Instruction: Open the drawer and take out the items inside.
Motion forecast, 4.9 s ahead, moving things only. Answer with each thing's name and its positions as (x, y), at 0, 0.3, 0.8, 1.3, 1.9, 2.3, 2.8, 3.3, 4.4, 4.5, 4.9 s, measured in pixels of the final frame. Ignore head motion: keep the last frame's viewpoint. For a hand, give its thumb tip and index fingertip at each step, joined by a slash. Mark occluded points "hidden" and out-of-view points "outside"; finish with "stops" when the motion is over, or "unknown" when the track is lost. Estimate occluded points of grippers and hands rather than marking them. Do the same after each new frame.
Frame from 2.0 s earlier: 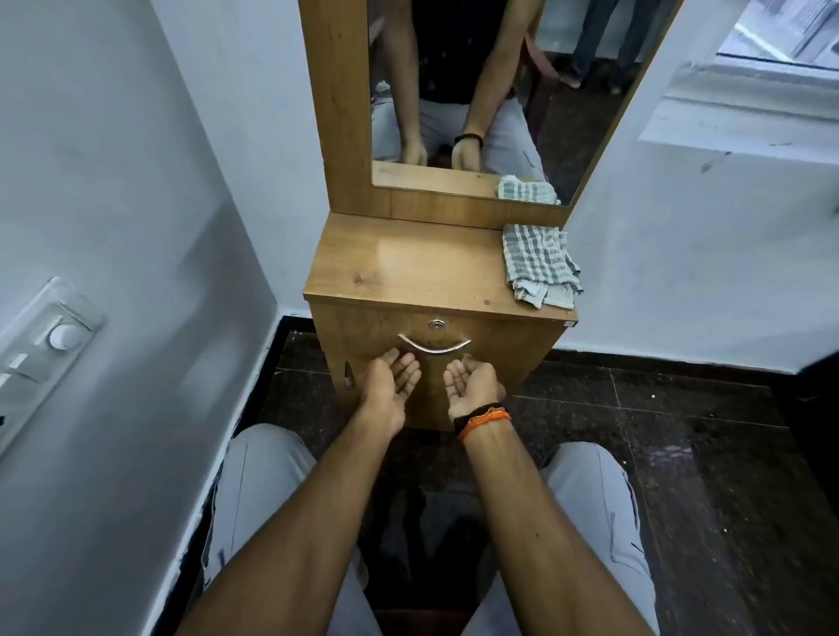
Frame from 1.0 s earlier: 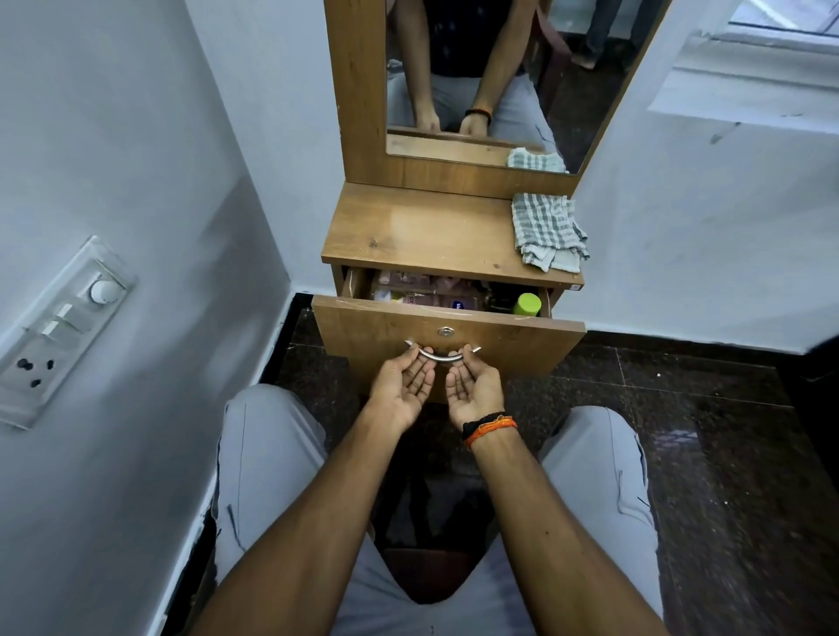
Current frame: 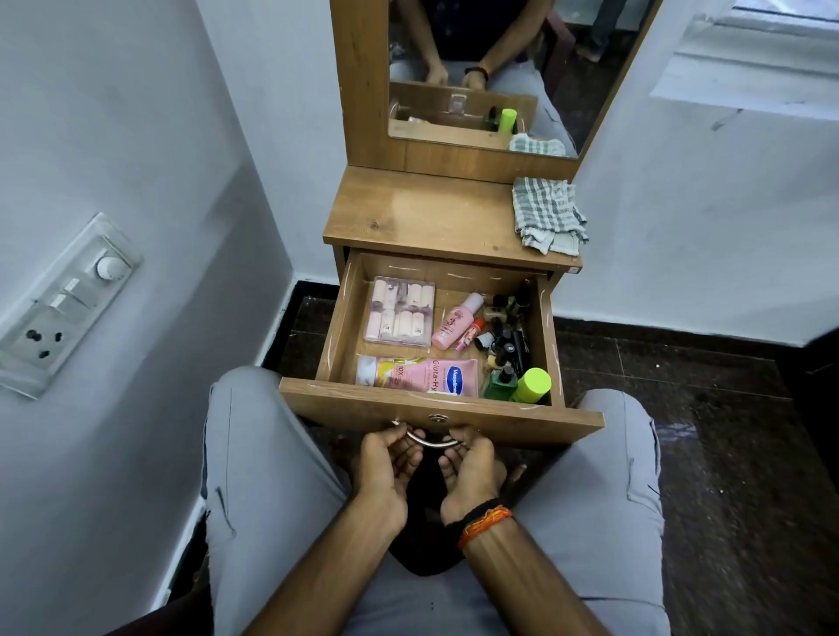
clear box of pale pink tubes: (400, 311) (400, 311) (400, 311) (400, 311) (400, 311) (405, 312) (411, 307) (411, 292) (380, 185) stops
left hand: (408, 431)/(414, 428) (408, 446)/(417, 439) (426, 444)/(429, 443) (420, 351)/(432, 356) (381, 296)/(402, 294) (389, 294)/(398, 297) (386, 302)/(388, 294) (377, 294)/(377, 278) (352, 180)/(352, 179) stops
right hand: (451, 436)/(451, 433) (450, 445)/(452, 443) (459, 450)/(464, 445) (499, 354)/(492, 347) (439, 294)/(428, 288) (422, 303)/(421, 307) (443, 304)/(434, 307) (450, 303)/(436, 287) (409, 195)/(410, 181) stops

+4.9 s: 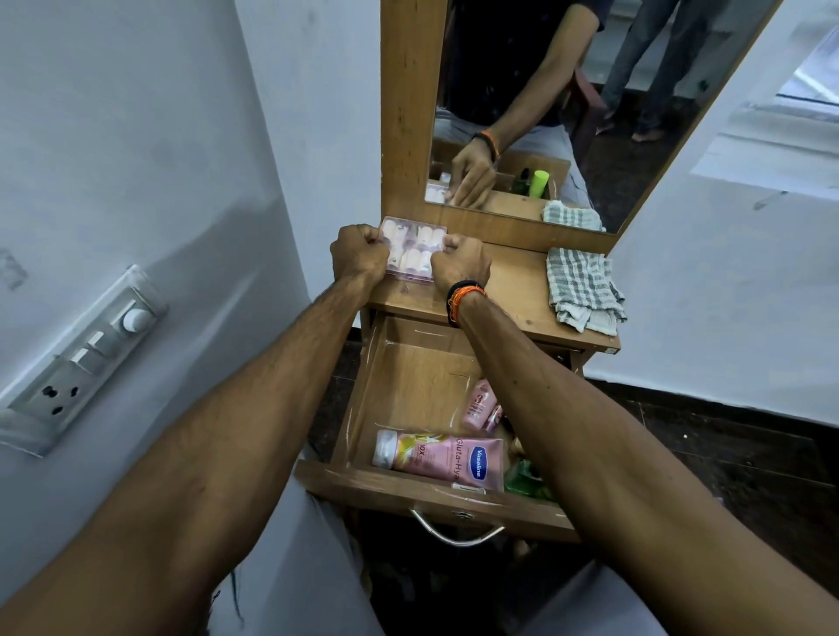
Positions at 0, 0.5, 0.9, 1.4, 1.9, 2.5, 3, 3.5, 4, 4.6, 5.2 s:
pink Vaseline lotion tube: (442, 456) (442, 456) (442, 456) (444, 456) (448, 455) (450, 330) (408, 227) (384, 216) (379, 229) stops
left hand: (384, 240)/(385, 237) (381, 241)/(379, 236) (416, 299)/(427, 294) (436, 470)/(442, 436) (438, 468)/(445, 447) (446, 350)/(443, 324) (398, 244)/(391, 222) (368, 243)/(361, 220) (364, 265)/(355, 240) (364, 285)/(343, 267) (466, 384)/(459, 376)
right hand: (441, 260)/(444, 243) (438, 260)/(432, 249) (459, 314)/(454, 306) (478, 410)/(471, 410) (491, 394)/(484, 389) (505, 341)/(511, 332) (395, 277)/(410, 253) (384, 257)/(397, 233) (376, 273)/(393, 249) (396, 290)/(410, 254) (502, 361)/(499, 364)

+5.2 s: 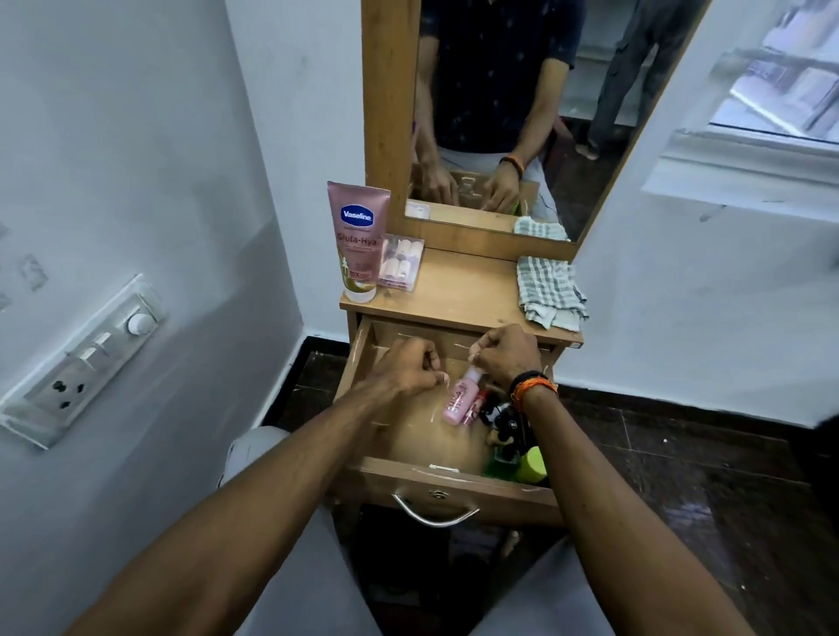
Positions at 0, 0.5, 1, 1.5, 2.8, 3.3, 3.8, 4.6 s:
small pink bottle with white cap: (463, 396) (464, 395) (455, 393) (449, 369) (398, 269) stops
left hand: (445, 378)/(438, 371) (467, 399)/(451, 389) (462, 386)/(451, 389) (438, 385)/(441, 372) (387, 323)/(383, 289) (396, 323)/(383, 290) (426, 358)/(429, 349) (503, 472)/(504, 439)
right hand: (477, 355)/(474, 358) (472, 377)/(484, 377) (456, 381)/(471, 378) (460, 381)/(461, 372) (395, 294)/(407, 276) (396, 295)/(405, 277) (477, 324)/(479, 314) (519, 459)/(532, 444)

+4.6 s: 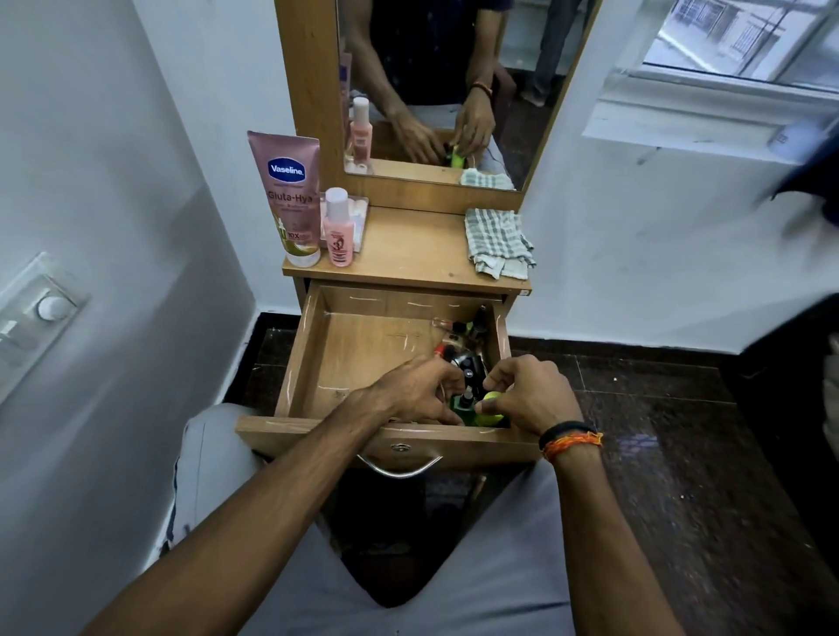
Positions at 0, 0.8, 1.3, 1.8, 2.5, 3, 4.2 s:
green glass bottle with black cap: (463, 408) (445, 394) (418, 269) (414, 236) (409, 218) (410, 205) (410, 194)
neon yellow-green bottle: (489, 409) (489, 401) (462, 257) (438, 229) (434, 213) (434, 201) (434, 195)
left hand: (462, 419)/(462, 389) (458, 390)/(441, 381) (427, 264)/(417, 250) (421, 234)/(412, 217) (404, 228)/(398, 209) (404, 217)/(400, 202) (412, 206)/(396, 202)
right hand: (476, 405)/(488, 390) (486, 402)/(495, 376) (455, 247)/(473, 226) (431, 228)/(443, 200) (422, 230)/(438, 209) (423, 218)/(439, 204) (422, 210)/(438, 200)

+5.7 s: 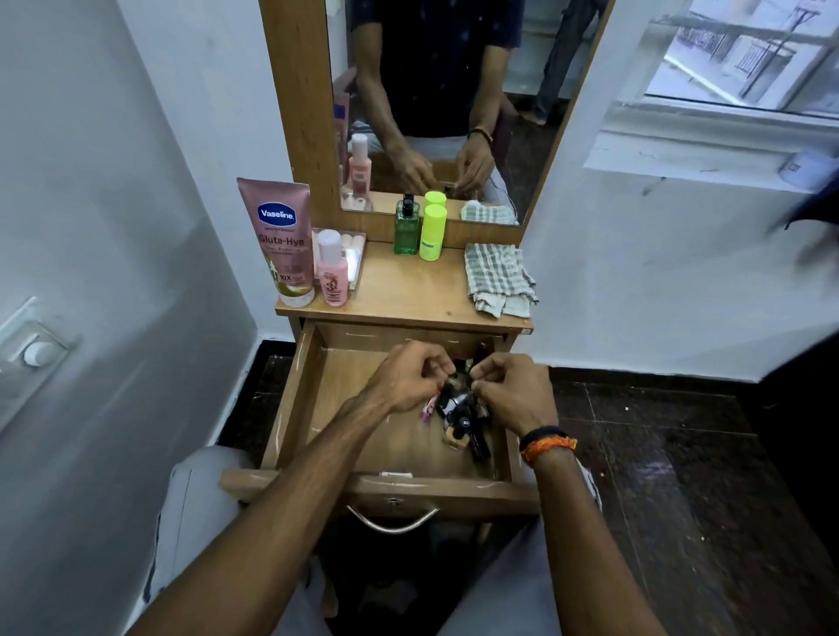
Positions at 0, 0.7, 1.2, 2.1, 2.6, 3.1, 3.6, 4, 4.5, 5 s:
lilac nail polish with black cap: (460, 418) (455, 413) (447, 395) (407, 272) (409, 274) (404, 254) stops
yellow nail polish with black cap: (456, 434) (462, 433) (474, 409) (439, 276) (435, 269) (434, 250) stops
left hand: (434, 383)/(452, 374) (448, 421)/(469, 416) (438, 392)/(453, 383) (404, 278)/(416, 263) (416, 286)/(412, 264) (405, 267)/(397, 246) (401, 265)/(396, 249) (398, 268)/(393, 250) (423, 301)/(426, 296) (428, 409)/(435, 395)
right hand: (479, 386)/(472, 380) (453, 431)/(463, 422) (467, 408)/(474, 394) (435, 279)/(446, 277) (432, 280)/(439, 261) (433, 267)/(439, 249) (432, 266)/(438, 249) (430, 268)/(440, 252) (452, 298)/(457, 291) (472, 398)/(474, 398)

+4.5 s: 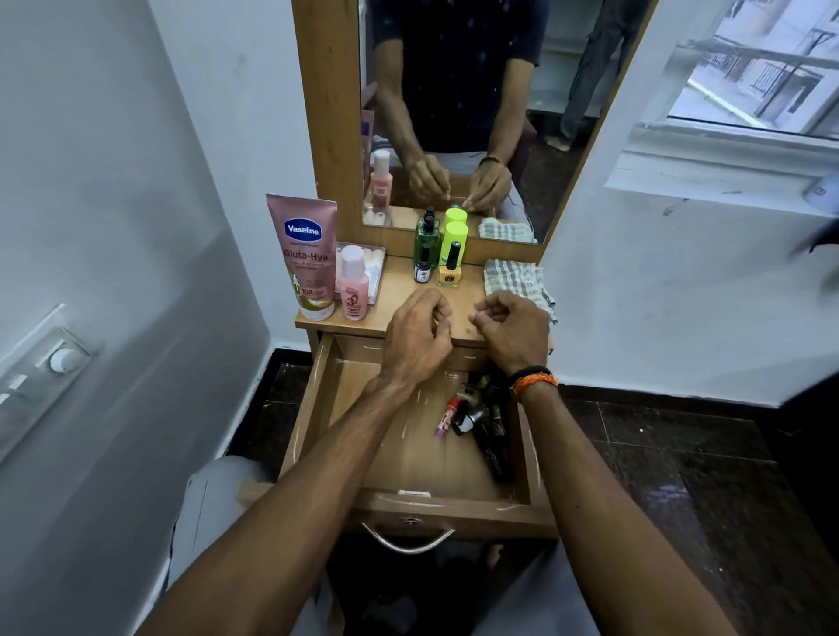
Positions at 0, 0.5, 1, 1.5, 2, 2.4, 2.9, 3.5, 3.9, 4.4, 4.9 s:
pink and red lip balm tube: (447, 416) (447, 416) (447, 414) (432, 371) (430, 323) (423, 287) (421, 280) (423, 268) stops
black cylindrical cosmetic tube: (492, 454) (492, 454) (482, 425) (471, 393) (482, 339) (461, 300) (455, 283) (452, 276) stops
left hand: (443, 318)/(446, 314) (444, 427)/(452, 414) (447, 427)/(441, 413) (438, 380)/(430, 372) (432, 331)/(427, 317) (427, 296)/(425, 284) (426, 290)/(425, 272) (423, 281)/(423, 265) (422, 284)/(419, 270) (428, 290)/(417, 272) (425, 291)/(415, 276)
right hand: (472, 316)/(477, 309) (490, 418)/(491, 418) (471, 431)/(479, 424) (466, 392)/(471, 383) (484, 341)/(487, 328) (455, 308)/(467, 289) (446, 299)/(464, 276) (442, 295)/(457, 278) stops

